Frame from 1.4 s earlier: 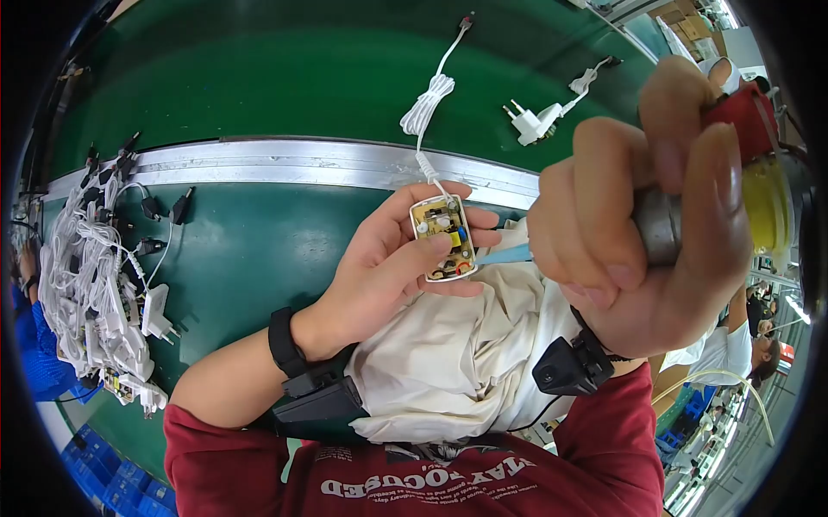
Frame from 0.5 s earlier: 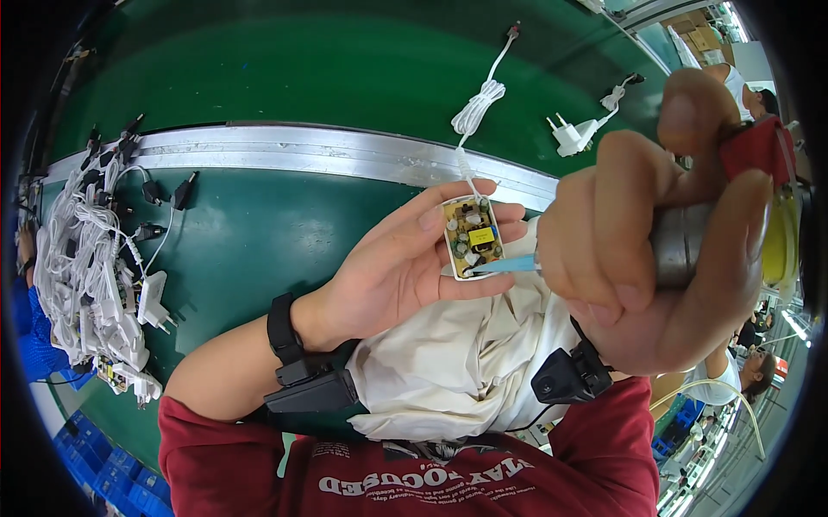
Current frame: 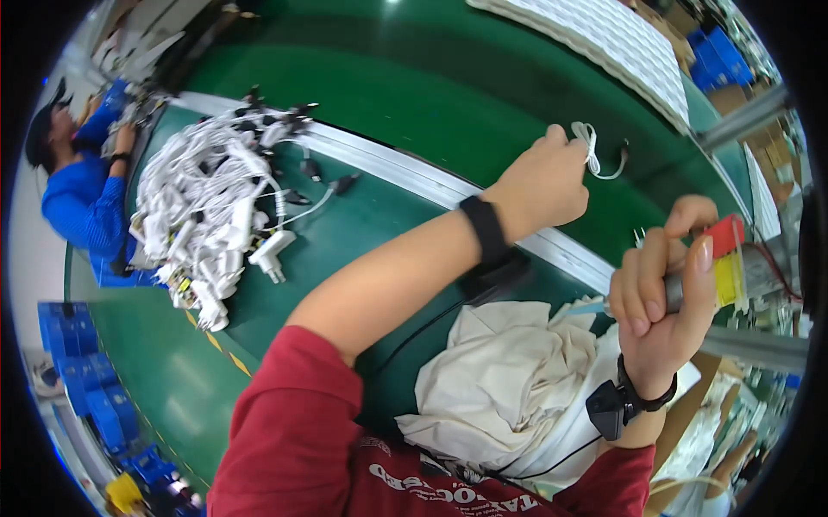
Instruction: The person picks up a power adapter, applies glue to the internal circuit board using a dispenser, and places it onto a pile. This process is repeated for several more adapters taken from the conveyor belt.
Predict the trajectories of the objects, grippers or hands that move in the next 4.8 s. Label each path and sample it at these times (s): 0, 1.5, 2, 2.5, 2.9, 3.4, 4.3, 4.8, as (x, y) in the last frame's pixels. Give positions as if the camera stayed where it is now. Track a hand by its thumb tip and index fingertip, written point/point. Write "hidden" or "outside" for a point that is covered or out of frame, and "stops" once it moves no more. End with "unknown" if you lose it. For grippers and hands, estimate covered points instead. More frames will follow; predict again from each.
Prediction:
glue dispenser with blue nozzle: (709, 282) (701, 261) (692, 263) (706, 261) (696, 255) (704, 268) (696, 273) (689, 278)
white power adapter with cord: hidden hidden (458, 64) (542, 313) (540, 309) (531, 286) (542, 285) (542, 282)
right hand: (716, 232)/(676, 222) (698, 207)/(669, 211) (683, 215)/(655, 217) (705, 200)/(664, 201) (693, 183)/(652, 205) (719, 205)/(669, 204) (712, 218)/(662, 227) (698, 216)/(651, 212)

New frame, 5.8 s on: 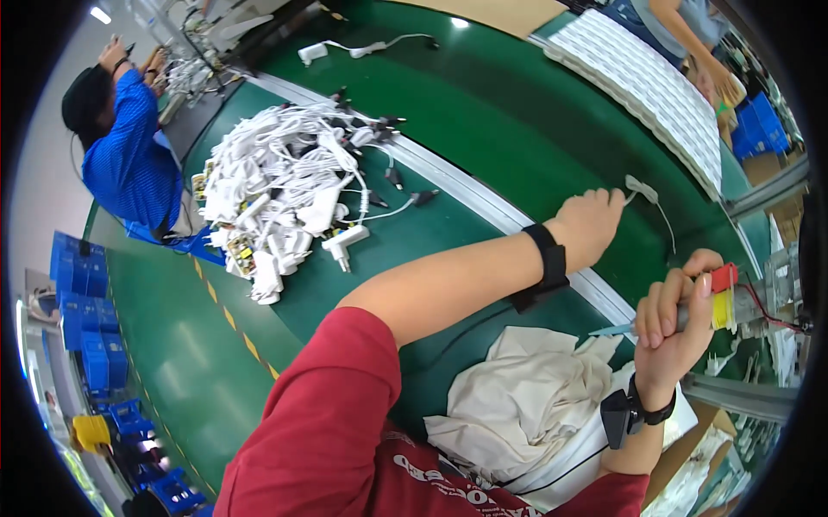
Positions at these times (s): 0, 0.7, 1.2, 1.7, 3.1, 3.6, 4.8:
glue dispenser with blue nozzle: (709, 311) (707, 303) (705, 297) (706, 303) (701, 292) (702, 287) (701, 298)
white power adapter with cord: (611, 288) (637, 257) (637, 257) (637, 257) (637, 257) (637, 257) hidden
white power adapter with cord: hidden (201, 187) (206, 166) (222, 44) (570, 331) (565, 327) (572, 310)
left hand: (599, 240)/(612, 198) (198, 182)/(199, 163) (199, 176)/(202, 164) (200, 43)/(239, 16) (571, 340)/(594, 310) (567, 332)/(586, 305) (569, 297)/(589, 287)

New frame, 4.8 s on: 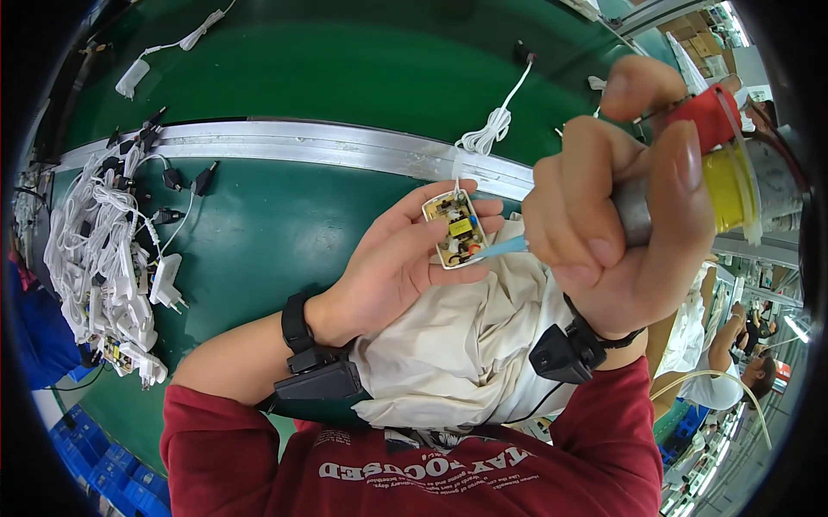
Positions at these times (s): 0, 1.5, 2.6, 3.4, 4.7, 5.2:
glue dispenser with blue nozzle: (701, 196) (696, 183) (695, 162) (675, 153) (677, 178) (689, 162)
white power adapter with cord: (455, 229) (443, 74) (443, 74) (443, 74) hidden hidden
white power adapter with cord: (132, 78) (132, 78) (339, 123) (449, 269) (444, 265) (448, 260)
left hand: (441, 215)/(470, 183) (385, 27)/(382, 1) (342, 76)/(356, 93) (463, 274)/(482, 222) (457, 267)/(476, 226) (455, 259)/(479, 222)
right hand: (700, 108)/(620, 113) (680, 106)/(613, 95) (655, 89)/(609, 88) (643, 52)/(597, 101) (629, 98)/(566, 106) (657, 61)/(591, 87)

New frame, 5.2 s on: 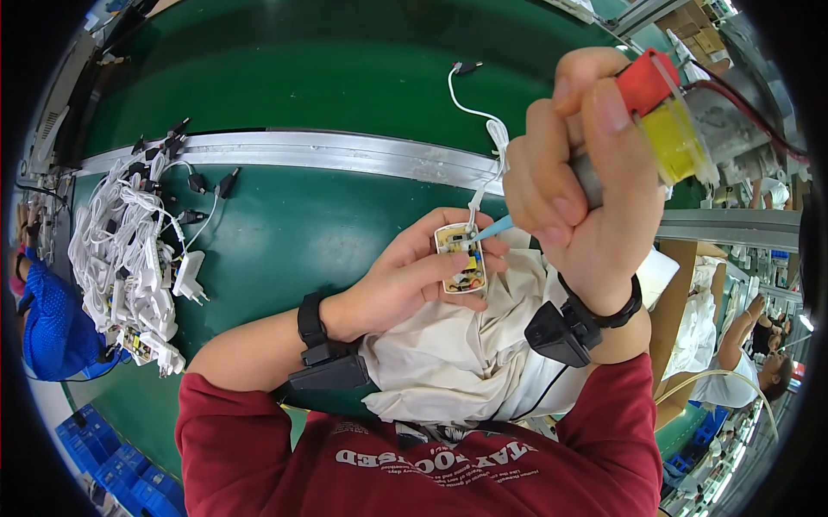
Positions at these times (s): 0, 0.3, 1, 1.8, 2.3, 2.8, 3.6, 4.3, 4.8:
glue dispenser with blue nozzle: (651, 151) (650, 163) (648, 176) (646, 181) (643, 182) (645, 184) (635, 192) (689, 142) (676, 141)
white power adapter with cord: (461, 257) (457, 253) (445, 240) (453, 247) (453, 246) (455, 247) (447, 244) (460, 248) (502, 100)
left hand: (465, 254)/(487, 220) (459, 248)/(484, 215) (440, 232)/(469, 199) (444, 230)/(479, 207) (441, 227)/(479, 206) (440, 228)/(477, 206) (421, 203)/(481, 201) (424, 200)/(487, 206) (499, 111)/(510, 87)
right hand: (615, 70)/(565, 97) (616, 79)/(570, 114) (611, 96)/(571, 136) (603, 117)/(548, 128) (600, 122)/(542, 133) (598, 124)/(545, 136) (596, 109)/(551, 146) (667, 67)/(594, 58) (634, 72)/(591, 78)

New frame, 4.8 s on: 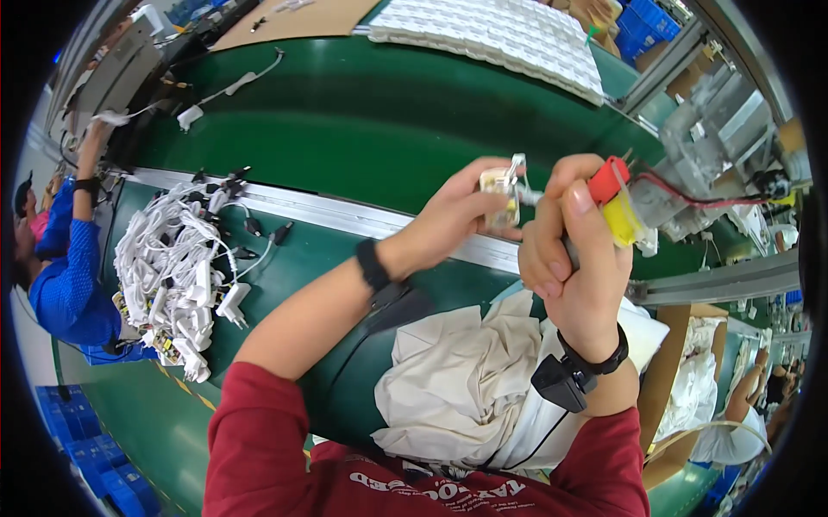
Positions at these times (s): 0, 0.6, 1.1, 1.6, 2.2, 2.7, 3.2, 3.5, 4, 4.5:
glue dispenser with blue nozzle: (613, 222) (592, 223) (546, 286) (554, 288) (592, 237) (582, 239) (587, 230) stops
white power adapter with cord: (499, 198) (491, 224) (491, 224) (491, 224) (491, 224) (491, 224) hidden hidden hidden hidden
white power adapter with cord: hidden hidden hidden hidden hidden hidden hidden (128, 284) (79, 224) (307, 69)
off-white wiping cloth: (459, 381) (458, 386) (452, 408) (453, 399) (457, 391) (455, 380) stops
left hand: (504, 200)/(517, 177) (415, 349)/(411, 317) (455, 365)/(467, 354) (454, 349)/(464, 331) (461, 350)/(471, 334) (143, 285)/(140, 288) (116, 298)/(110, 286) (135, 288)/(131, 275) (63, 215)/(86, 202) (300, 59)/(317, 56)
right hand: (581, 178)/(555, 184) (542, 188)/(531, 193) (484, 256)/(470, 255) (492, 262)/(483, 249) (558, 198)/(531, 202) (551, 192)/(529, 203) (558, 186)/(536, 198) (560, 184)/(539, 193) unknown

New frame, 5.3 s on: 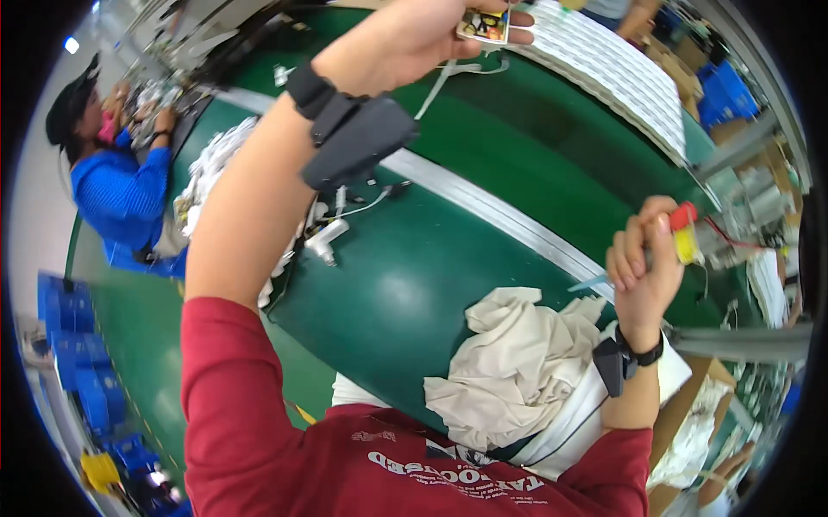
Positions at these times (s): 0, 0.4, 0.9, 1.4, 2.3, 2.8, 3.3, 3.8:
glue dispenser with blue nozzle: (677, 248) (686, 237) (679, 238) (671, 230) (668, 236) (659, 241) (673, 243) (679, 249)
white power adapter with cord: (485, 22) (547, 236) (557, 304) (559, 300) (554, 277) (562, 281) (563, 282) (577, 227)
left hand: outside/(514, 1) (560, 222)/(563, 211) (561, 311)/(580, 286) (562, 308)/(582, 282) (555, 270)/(574, 257) (560, 264)/(582, 260) (561, 265)/(582, 261) (581, 231)/(592, 211)
right hand: (663, 211)/(647, 216) (672, 201)/(658, 209) (668, 199)/(650, 209) (672, 202)/(650, 216) (667, 202)/(641, 218) (667, 211)/(636, 221) (671, 207)/(640, 201) (665, 209)/(641, 207)

